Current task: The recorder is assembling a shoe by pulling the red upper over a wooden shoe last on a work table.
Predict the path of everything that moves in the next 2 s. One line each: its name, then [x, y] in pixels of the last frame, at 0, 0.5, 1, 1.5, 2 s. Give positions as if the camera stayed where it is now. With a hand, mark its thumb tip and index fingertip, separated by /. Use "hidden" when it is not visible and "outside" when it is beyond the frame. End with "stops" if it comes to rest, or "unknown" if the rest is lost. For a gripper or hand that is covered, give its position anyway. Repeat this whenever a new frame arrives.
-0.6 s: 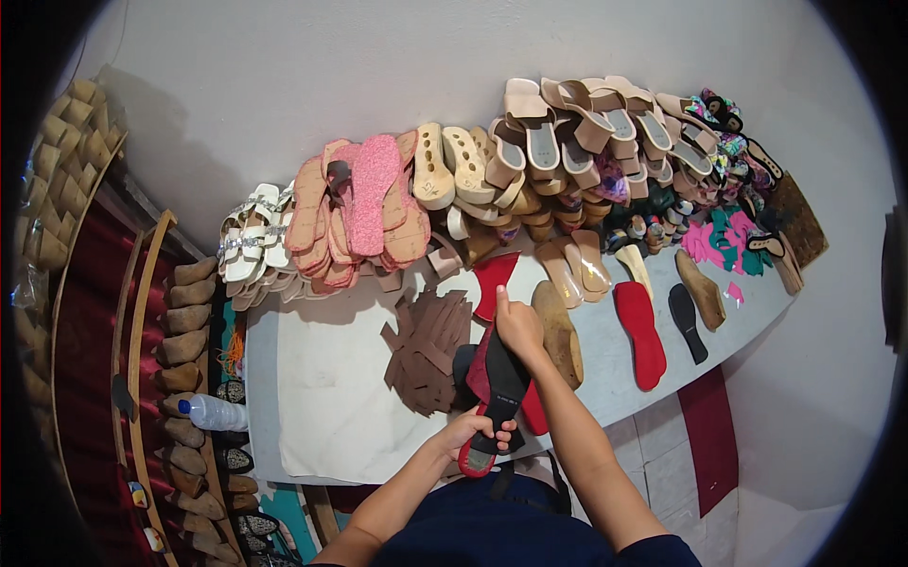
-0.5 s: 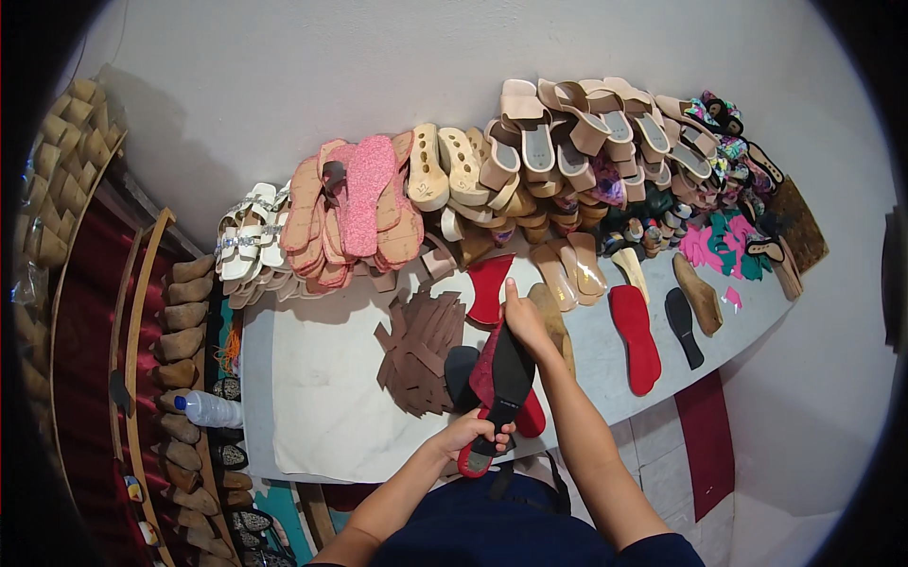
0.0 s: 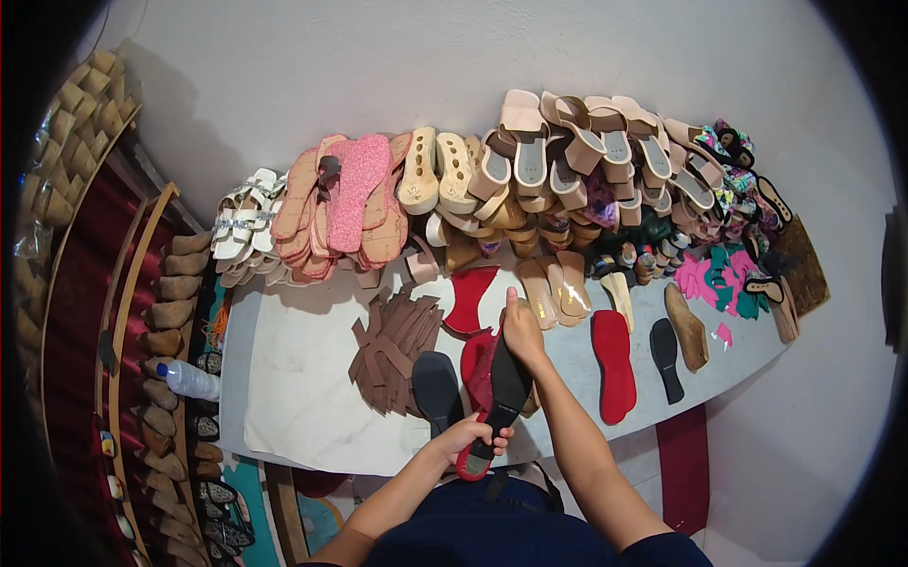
red shoe with black sole: [497, 393] [503, 383] [508, 386] [589, 360] [609, 338]
left hand: [484, 442]/[507, 416] [498, 379]/[524, 377] [482, 371]/[523, 369] [558, 356]/[606, 363] [591, 335]/[622, 337]
right hand: [513, 290]/[507, 323] [516, 349]/[518, 329] [498, 359]/[503, 339] [588, 294]/[580, 283] [633, 279]/[649, 258]

